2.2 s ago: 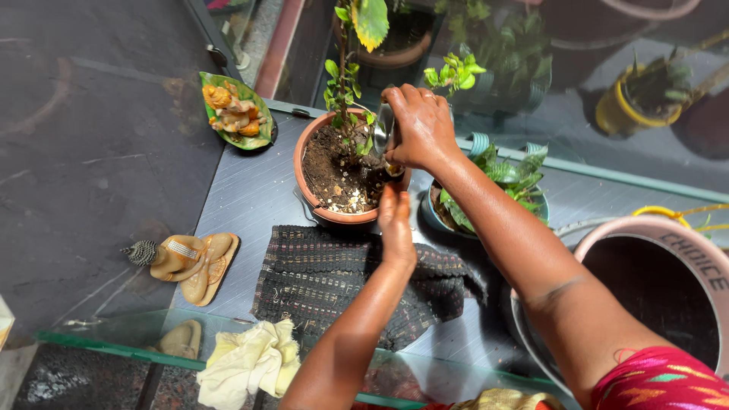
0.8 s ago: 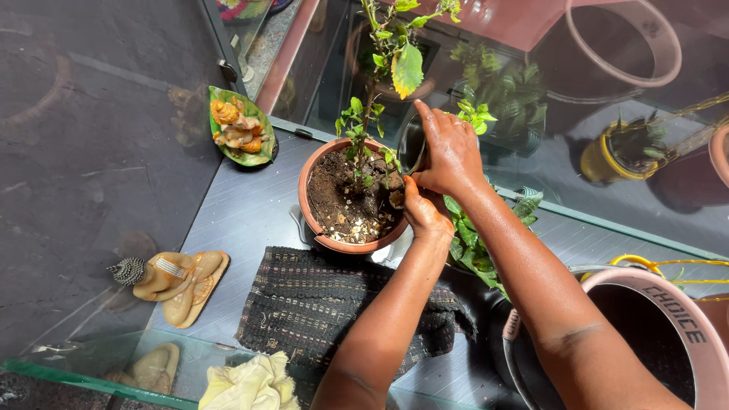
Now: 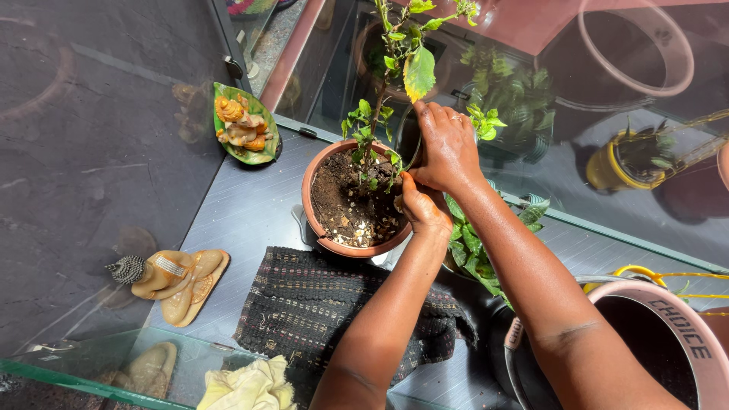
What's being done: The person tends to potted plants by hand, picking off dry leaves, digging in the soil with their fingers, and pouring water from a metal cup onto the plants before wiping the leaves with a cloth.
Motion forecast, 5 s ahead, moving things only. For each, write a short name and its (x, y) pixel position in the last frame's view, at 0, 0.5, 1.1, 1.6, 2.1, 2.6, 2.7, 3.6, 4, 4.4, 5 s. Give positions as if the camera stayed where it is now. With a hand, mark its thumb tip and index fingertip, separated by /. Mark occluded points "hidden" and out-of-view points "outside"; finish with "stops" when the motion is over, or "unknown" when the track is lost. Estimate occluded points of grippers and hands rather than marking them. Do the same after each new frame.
steel cup: (419, 137) (434, 151) (435, 171) (416, 184) (417, 181) (445, 179) (455, 181) (510, 216) (521, 217) (546, 214) (571, 221)
left hand: (402, 174)/(420, 155) (406, 184)/(428, 166) (408, 202)/(429, 183) (395, 207)/(415, 186) (396, 207)/(417, 188) (414, 203)/(429, 190) (423, 204)/(437, 193) (475, 239)/(492, 232) (487, 242)/(502, 238) (508, 239)/(525, 237) (533, 245)/(548, 243)
right hand: (414, 174)/(418, 103) (419, 182)/(427, 107) (421, 206)/(432, 128) (408, 218)/(410, 138) (406, 215)/(408, 139) (424, 207)/(458, 139) (434, 210)/(470, 141) (491, 245)/(519, 186) (503, 244)/(532, 188) (522, 241)/(560, 185) (545, 246)/(589, 191)

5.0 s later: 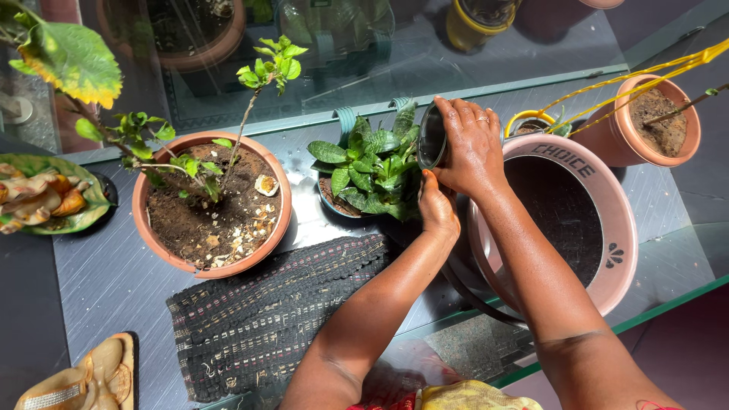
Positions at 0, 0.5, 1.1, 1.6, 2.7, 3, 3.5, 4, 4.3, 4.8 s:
steel cup: (440, 137) (463, 132) (442, 121) (417, 132) (413, 184) (390, 191) (516, 163) (481, 234) (482, 227) (505, 238)
pale yellow cloth: outside outside outside outside outside outside outside outside outside (361, 258)
left hand: (425, 170)/(440, 159) (445, 168)/(459, 159) (426, 157)/(437, 149) (403, 168)/(417, 154) (394, 221)/(410, 206) (375, 223)/(391, 209) (315, 300)/(312, 276) outside outside (407, 275)/(393, 254)
right hand: (430, 172)/(440, 98) (450, 168)/(466, 93) (430, 157)/(440, 81) (410, 169)/(406, 93) (403, 219)/(383, 156) (380, 217)/(361, 162) (509, 198)/(544, 131) (467, 240)/(481, 204) (471, 230)/(482, 186) (408, 236)/(382, 238)

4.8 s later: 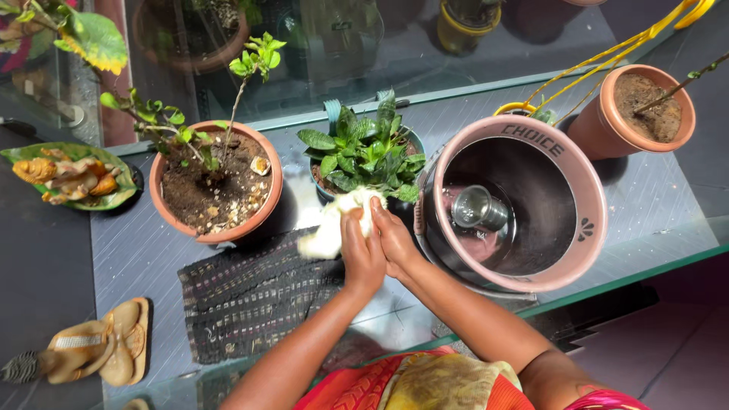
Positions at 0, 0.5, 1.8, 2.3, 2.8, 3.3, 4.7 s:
pale yellow cloth: (339, 222) (382, 165) (336, 164) (360, 103) (312, 128) (336, 117) (341, 153)
left hand: (373, 230)/(362, 213) (347, 233)/(340, 220) (322, 171)/(348, 178) (326, 171)/(329, 175) (294, 150)/(316, 147) (312, 177)/(321, 179) (335, 179)/(345, 182)
right hand: (379, 201)/(358, 205) (397, 173)/(394, 162) (358, 184)/(348, 172) (378, 126)/(381, 108) (313, 152)/(308, 137) (345, 153)/(344, 153) (355, 167)/(351, 149)

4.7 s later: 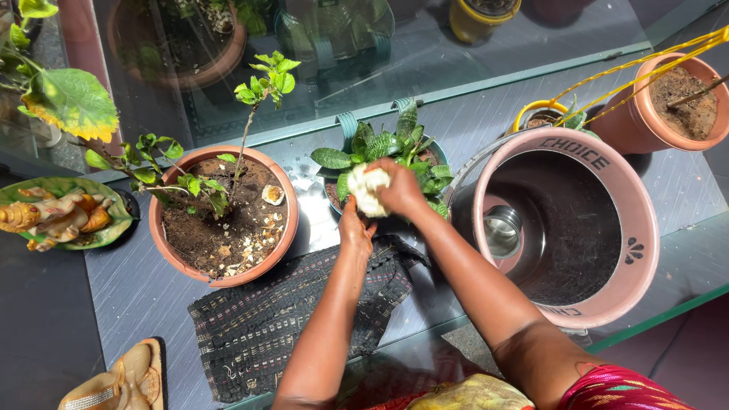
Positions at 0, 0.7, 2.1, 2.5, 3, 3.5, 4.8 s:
pale yellow cloth: (367, 188) (372, 226) (408, 116) (384, 104) (330, 125) (414, 163) outside
left hand: (350, 197)/(359, 196) (339, 204)/(359, 205) (336, 216)/(349, 213) (329, 216)/(344, 211) (318, 217)/(334, 209) (314, 209)/(332, 202) outside
right hand: (374, 188)/(369, 169) (379, 236)/(368, 220) (414, 121)/(410, 119) (394, 120)/(388, 93) (340, 133)/(332, 111) (415, 172)/(420, 168) (379, 356)/(365, 345)

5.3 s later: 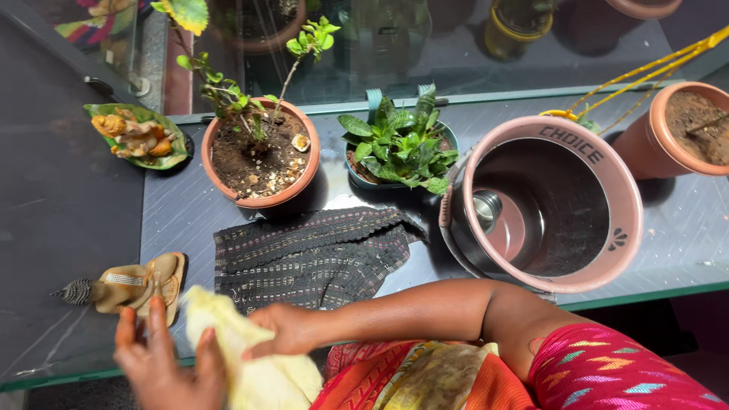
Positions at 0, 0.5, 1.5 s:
pale yellow cloth: (251, 355) (293, 344) (270, 281)
left hand: (205, 336)/(157, 308) (279, 340)/(267, 317) (465, 257)/(468, 237)
right hand: (245, 359)/(244, 348) (338, 277)/(329, 262) (502, 209)/(495, 201)

